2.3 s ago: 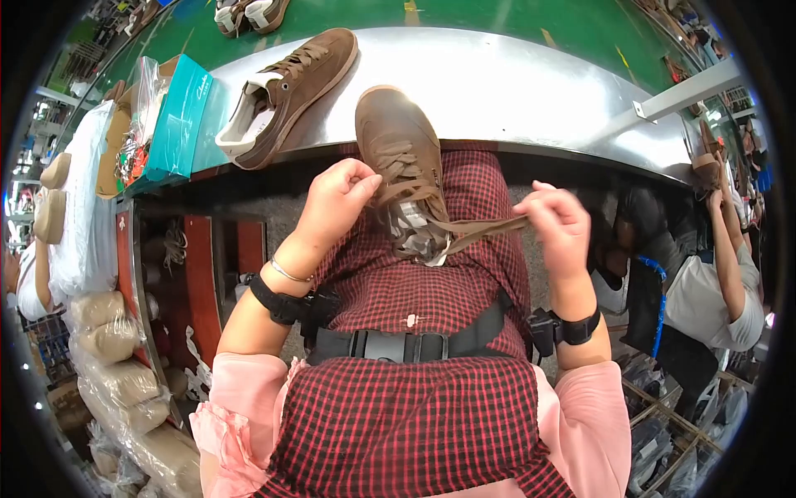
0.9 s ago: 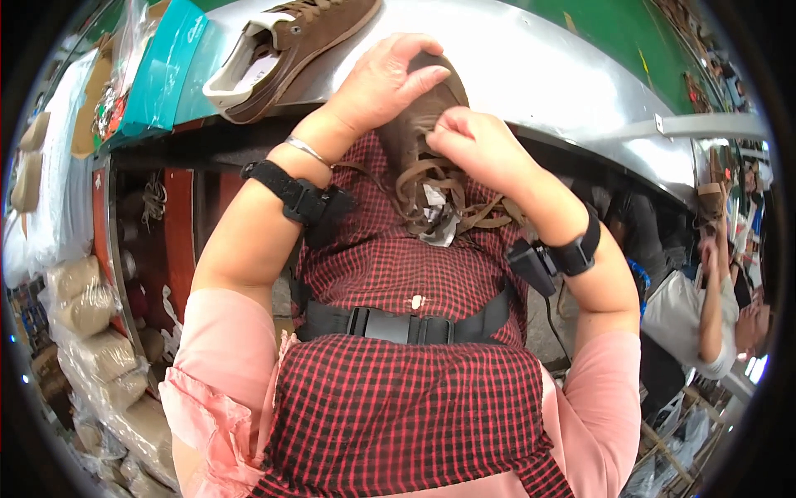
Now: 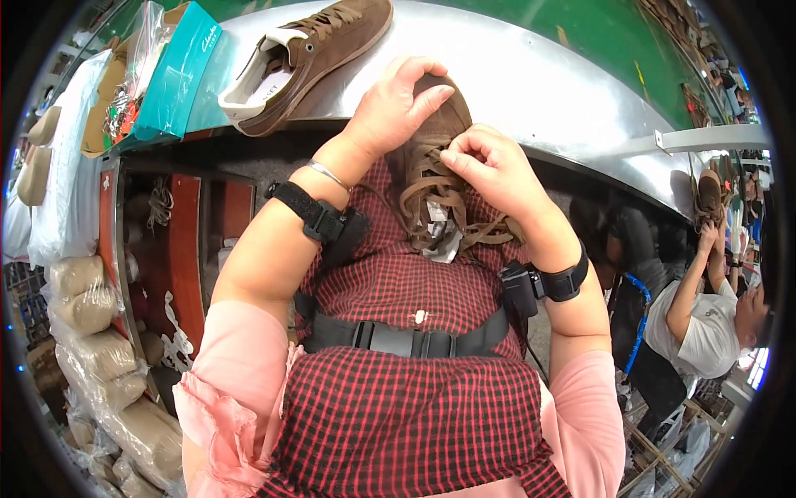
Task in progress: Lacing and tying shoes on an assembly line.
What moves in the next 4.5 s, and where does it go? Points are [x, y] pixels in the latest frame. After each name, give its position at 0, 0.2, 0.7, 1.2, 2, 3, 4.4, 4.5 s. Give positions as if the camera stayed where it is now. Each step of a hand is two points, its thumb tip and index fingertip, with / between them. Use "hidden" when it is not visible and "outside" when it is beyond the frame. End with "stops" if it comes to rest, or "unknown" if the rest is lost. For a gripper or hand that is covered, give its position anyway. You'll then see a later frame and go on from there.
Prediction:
brown suede sneaker with laces: [430, 168] [430, 166] [430, 161] [428, 159] [417, 158] [409, 161] [424, 170] [426, 171]
right hand: [444, 161]/[454, 157] [438, 145]/[450, 156] [449, 146]/[452, 148] [435, 175]/[451, 134] [434, 178]/[443, 149] [466, 236]/[471, 224] [435, 253]/[440, 228] [433, 251]/[440, 231]

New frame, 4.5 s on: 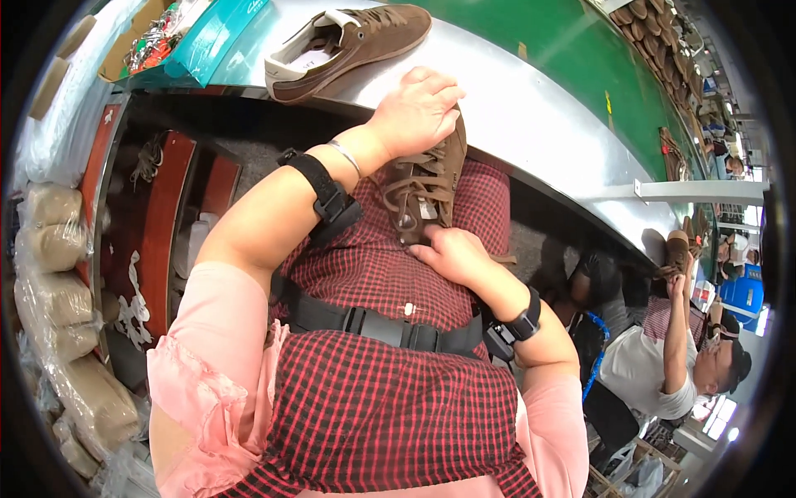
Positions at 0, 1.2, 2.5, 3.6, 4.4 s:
brown suede sneaker with laces: [429, 174] [426, 167] [446, 179] [429, 169] [443, 169]
left hand: [453, 114]/[460, 92] [446, 105]/[454, 88] [441, 308]/[434, 304] [420, 239]/[402, 255] [314, 390]/[339, 388]
right hand: [419, 251]/[427, 234] [471, 245]/[475, 237] [409, 276]/[410, 258] [524, 277]/[527, 263] [485, 238]/[486, 233]

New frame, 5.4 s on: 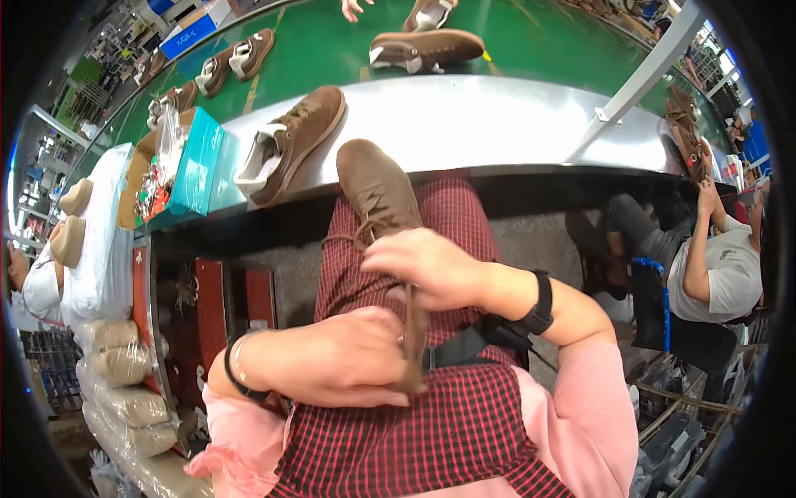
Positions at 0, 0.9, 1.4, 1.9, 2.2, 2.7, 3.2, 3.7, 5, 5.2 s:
brown suede sneaker with laces: [381, 205] [377, 200] [375, 197] [396, 175] [392, 122] [403, 128] [406, 125] [398, 132] [403, 132] [402, 138]
left hand: [403, 382]/[409, 373] [415, 301]/[413, 289] [416, 284]/[418, 272] [426, 252]/[434, 233] [407, 159]/[408, 152] [429, 186]/[412, 184] [395, 142]/[395, 124] [369, 138]/[369, 122] [382, 139]/[368, 107] [388, 151]/[378, 113]
right hand: [402, 283]/[380, 265] [401, 237]/[404, 231] [399, 243]/[394, 235] [409, 239]/[404, 227] [389, 129]/[388, 120] [420, 153]/[424, 125] [415, 131]/[419, 111] [400, 148]/[396, 109] [454, 167]/[460, 137] [424, 155]/[423, 119]

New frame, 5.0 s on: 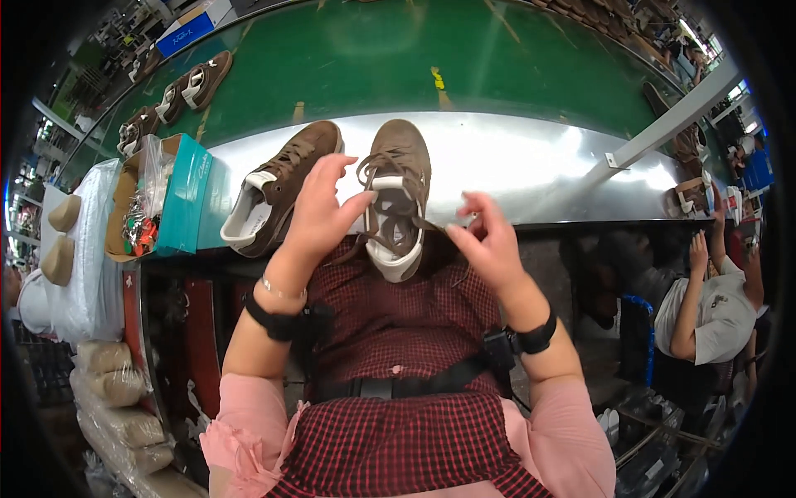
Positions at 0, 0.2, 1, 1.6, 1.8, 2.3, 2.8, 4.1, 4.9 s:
brown suede sneaker with laces: [396, 193] [394, 196] [395, 253] [399, 253] [399, 257] [398, 258] [396, 256] [395, 251] [394, 249]
left hand: [371, 201]/[357, 161] [377, 208]/[368, 165] [380, 296]/[380, 287] [389, 290]/[374, 282] [369, 288]/[361, 295] [363, 280]/[360, 284] [350, 295]/[348, 290] [281, 282]/[274, 298] [299, 299]/[292, 313]
right hand: [448, 234]/[458, 199] [416, 217]/[418, 178] [410, 281]/[423, 276] [416, 285]/[425, 283] [428, 288]/[433, 297] [430, 274]/[434, 283] [417, 304]/[420, 299] [449, 270]/[453, 270] [532, 224]/[523, 244]

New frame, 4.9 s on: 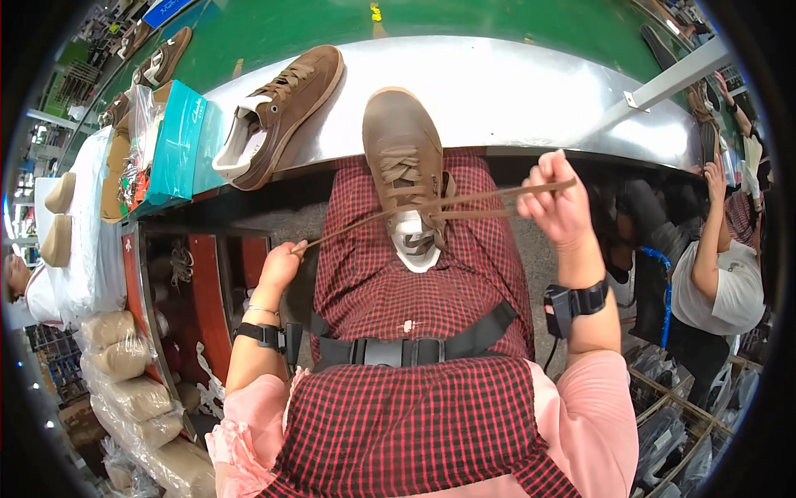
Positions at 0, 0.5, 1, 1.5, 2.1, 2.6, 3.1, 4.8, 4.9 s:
brown suede sneaker with laces: [405, 176] [406, 179] [401, 173] [403, 174] [405, 172] [397, 168] [388, 45] [407, 59] [401, 58]
left hand: [305, 240]/[298, 257] [319, 317]/[332, 325] [407, 374]/[409, 356] [415, 261]/[418, 264] [426, 263]/[432, 257] [433, 244]/[433, 231] [417, 95]/[396, 93] [408, 105]/[414, 105] [407, 104]/[411, 102]
right hand: [557, 146]/[547, 167] [505, 346]/[492, 335] [412, 277]/[399, 255] [413, 294]/[408, 288] [420, 225]/[417, 216] [415, 246]/[405, 235] [451, 103]/[452, 89] [425, 118]/[424, 104] [415, 101]/[416, 79]

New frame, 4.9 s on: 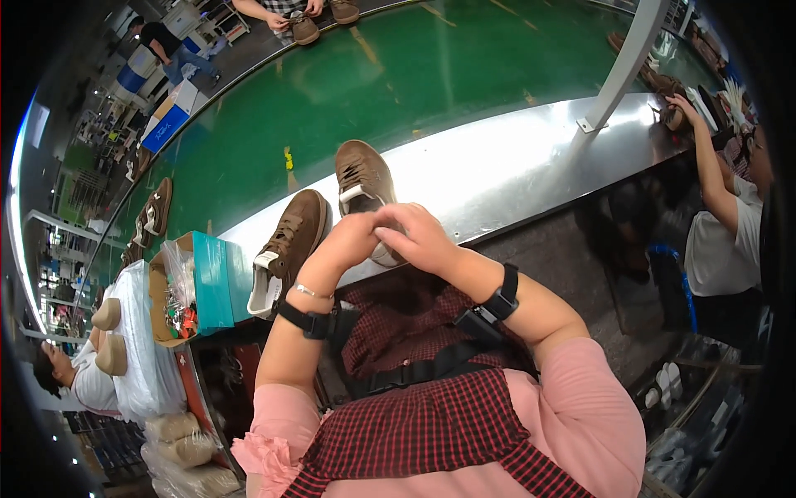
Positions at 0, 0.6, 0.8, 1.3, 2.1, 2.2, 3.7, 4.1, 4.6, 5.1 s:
brown suede sneaker with laces: [366, 193] [370, 196] [369, 197] [370, 198] [365, 202] [365, 202] [379, 204] [370, 212] stops
left hand: [382, 227]/[386, 223] [369, 234]/[366, 232] [367, 232]/[366, 224] [410, 222]/[383, 216] [379, 243]/[373, 236] [357, 244]/[351, 238] [207, 257]/[211, 256] [202, 264]/[204, 265] [189, 269]/[189, 272] [196, 268]/[193, 262]
right hand: [383, 233]/[380, 213] [377, 268]/[375, 244] [408, 229]/[404, 215] [411, 226]/[406, 223] [425, 240]/[424, 233] [425, 241]/[423, 233] [409, 256]/[411, 242] [408, 263]/[410, 248] [402, 265]/[403, 250] [403, 263]/[403, 250]

